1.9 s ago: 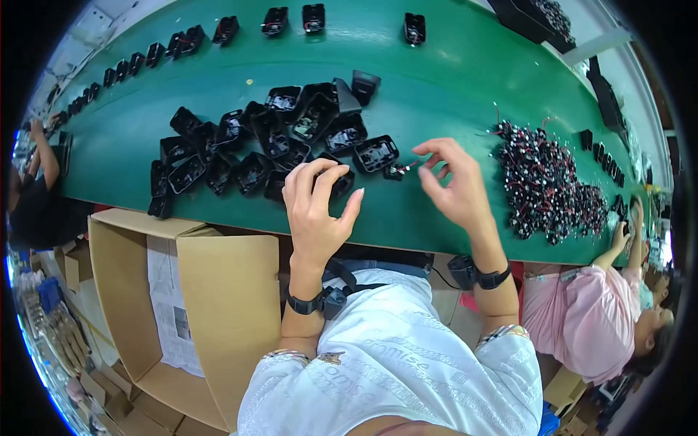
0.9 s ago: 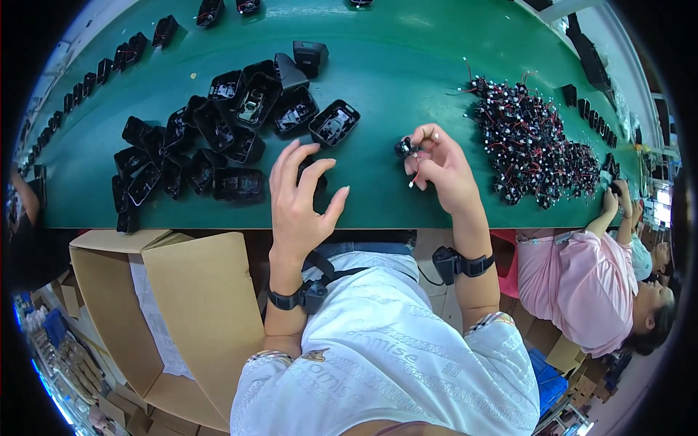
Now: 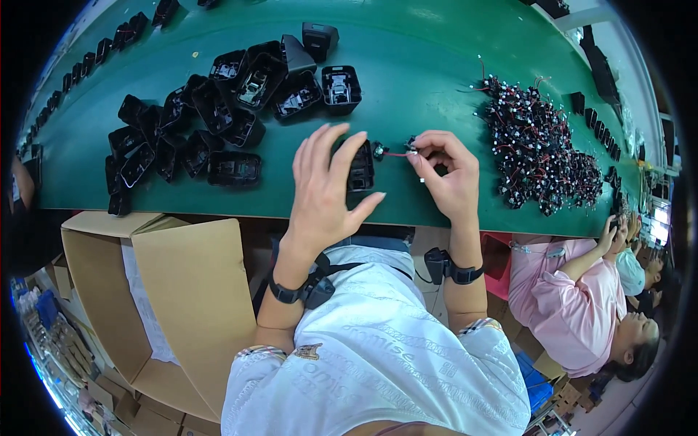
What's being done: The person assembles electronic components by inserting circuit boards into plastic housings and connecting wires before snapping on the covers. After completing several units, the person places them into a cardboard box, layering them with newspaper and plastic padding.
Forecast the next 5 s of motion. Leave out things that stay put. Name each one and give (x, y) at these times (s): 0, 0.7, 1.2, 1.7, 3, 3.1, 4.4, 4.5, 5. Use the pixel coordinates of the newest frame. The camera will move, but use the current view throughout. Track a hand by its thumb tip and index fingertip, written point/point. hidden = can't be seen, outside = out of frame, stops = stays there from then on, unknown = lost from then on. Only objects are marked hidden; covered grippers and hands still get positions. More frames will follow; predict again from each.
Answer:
black plastic housing: (359, 166) (387, 170) (376, 152) (379, 161) (360, 182) (361, 184) (376, 180) (375, 175) (385, 173)
small circuit board with red wire: (412, 144) (431, 140) (440, 114) (408, 162) (392, 190) (391, 192) (381, 193) (384, 191) (392, 185)
small circuit board with red wire: (378, 150) (426, 149) (388, 90) stops
left hand: (374, 190)/(363, 140) (380, 197)/(379, 153) (389, 170)/(388, 127) (407, 170)/(406, 148) (363, 213)/(375, 129) (360, 215)/(377, 134) (359, 174)/(375, 153) (366, 175)/(379, 154) (349, 167)/(383, 146)
right hand: (412, 157)/(416, 139) (444, 145)/(458, 119) (449, 119)/(464, 93) (423, 170)/(426, 158) (400, 194)/(409, 191) (400, 195)/(409, 191) (396, 199)/(397, 191) (397, 197)/(399, 188) (399, 189)/(404, 179)

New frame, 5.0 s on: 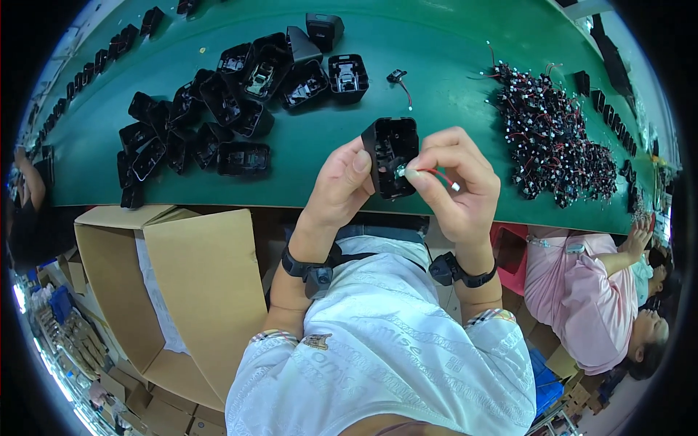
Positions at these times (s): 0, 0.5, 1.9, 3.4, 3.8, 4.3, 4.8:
black plastic housing: (392, 157) (383, 156) (399, 159) outside stops
black plastic housing: (324, 31) (324, 31) (324, 31) (404, 60) (392, 128) (405, 146) (400, 147)
small circuit board with red wire: (396, 76) (396, 76) (396, 76) (422, 101) (440, 117) (443, 139) (427, 162)
left hand: (357, 153)/(393, 133) (348, 162)/(381, 131) (373, 156)/(402, 133) (398, 78)/(406, 48) (394, 151)/(395, 101) (399, 172)/(410, 119) (406, 167)/(401, 154)
right hand: (408, 176)/(413, 165) (396, 171)/(405, 165) (404, 192)/(405, 159) (433, 97)/(430, 88) (450, 129)/(441, 112) (445, 149)/(451, 137) (436, 164)/(438, 155)

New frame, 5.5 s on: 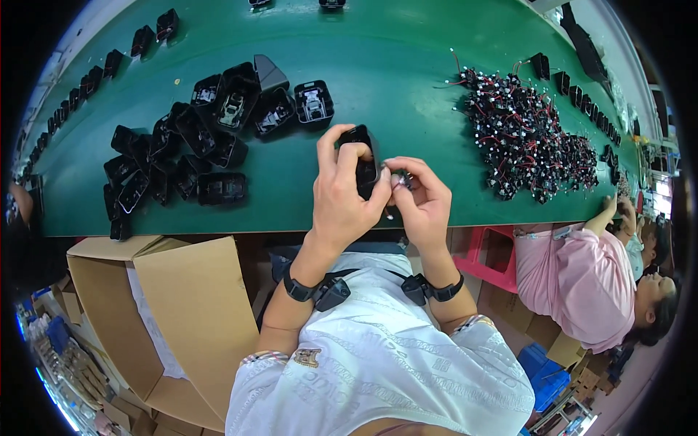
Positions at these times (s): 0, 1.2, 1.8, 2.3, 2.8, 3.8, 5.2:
black plastic housing: (359, 159) (370, 178) (357, 196) (346, 206) (355, 193) outside outside
small circuit board with red wire: (395, 180) (375, 202) (365, 207) (361, 219) hidden hidden hidden
left hand: (384, 171)/(367, 153) (377, 205)/(369, 143) (365, 206)/(368, 152) (358, 212)/(370, 152) (350, 166)/(369, 134) (327, 131)/(328, 110) (391, 151)/(386, 142)
right hand: (396, 179)/(395, 157) (384, 204)/(390, 195) (378, 211)/(384, 202) (371, 228)/(366, 207) (387, 221)/(380, 198) (388, 13)/outside (435, 143)/(434, 142)

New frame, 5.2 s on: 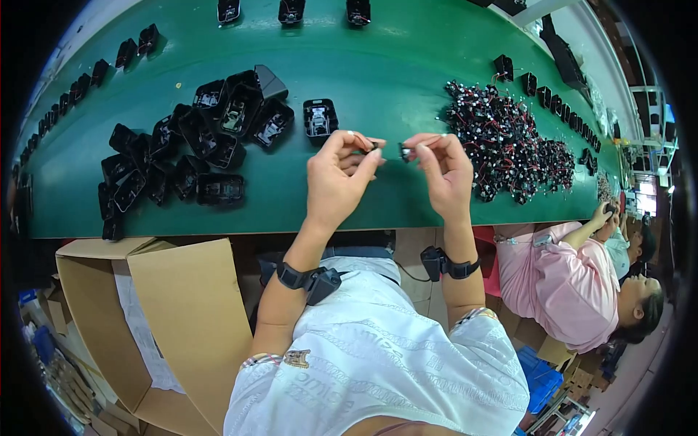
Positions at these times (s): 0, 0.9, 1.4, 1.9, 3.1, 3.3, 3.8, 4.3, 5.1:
black plastic housing: (320, 120) (320, 120) (320, 120) (314, 121) (331, 193) (330, 191) (327, 195) (346, 181) (353, 155)
small circuit board with red wire: (407, 153) (372, 203) (368, 190) (371, 162) (334, 201) (347, 194) (330, 205) (365, 189) hidden
left hand: (379, 158)/(375, 150) (364, 178)/(380, 196) (355, 164)/(377, 189) (341, 152)/(327, 128) (305, 200)/(333, 148) (300, 193)/(326, 142) (303, 188)/(330, 144) (333, 164)/(328, 151) (335, 156)/(330, 131)
right hand: (420, 149)/(418, 149) (389, 211)/(385, 189) (376, 195)/(379, 183) (361, 123)/(362, 116) (343, 206)/(350, 197) (354, 195)/(362, 186) (346, 205)/(346, 198) (361, 217)/(356, 190) (392, 169)/(355, 145)

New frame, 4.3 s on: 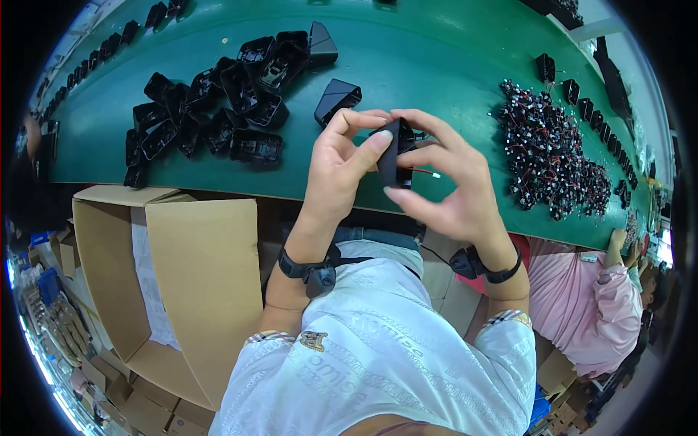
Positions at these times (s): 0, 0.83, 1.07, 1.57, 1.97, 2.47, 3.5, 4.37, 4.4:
black plastic housing: (395, 156) (405, 128) (431, 18) outside outside outside outside outside outside
left hand: (384, 136)/(379, 123) (388, 127)/(386, 101) (327, 110)/(329, 98) (344, 121)/(346, 107) (347, 121)/(346, 102) (346, 120)/(342, 100) (353, 110)/(339, 65) (338, 120)/(333, 96) (339, 120)/(334, 94)
right hand: (403, 197)/(402, 168) (447, 152)/(408, 122) (443, 35)/(436, 24) (423, 15)/(426, 3) (424, 13)/outside (423, 10)/outside (420, 27)/(420, 8) (417, 3)/outside (420, 4)/outside

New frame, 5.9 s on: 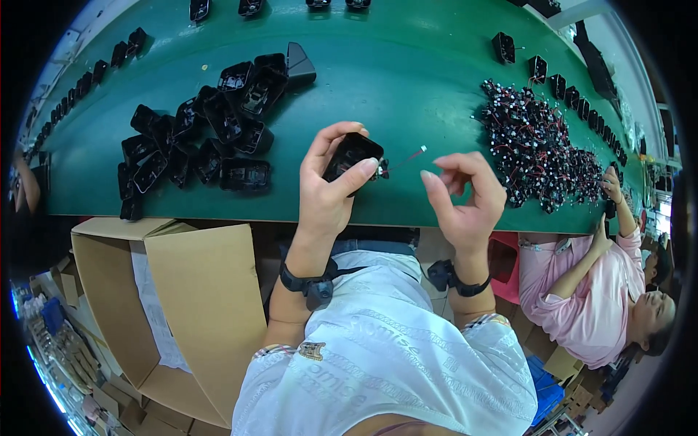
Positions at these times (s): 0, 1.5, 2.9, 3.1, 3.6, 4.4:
black plastic housing: (353, 159) (370, 172) (369, 177) (370, 176) (379, 171) (374, 182)
small circuit board with red wire: (382, 169) (375, 196) (374, 194) (379, 194) (377, 181) (377, 194)
left hand: (374, 166)/(359, 130) (351, 178)/(352, 131) (355, 169)/(365, 141) (362, 169)/(366, 140) (362, 159)/(373, 135) (362, 157)/(376, 152)
right hand: (420, 178)/(433, 168) (373, 200)/(384, 190) (376, 198)/(385, 195) (382, 198)/(388, 193) (381, 191)/(384, 183) (379, 205)/(379, 191)

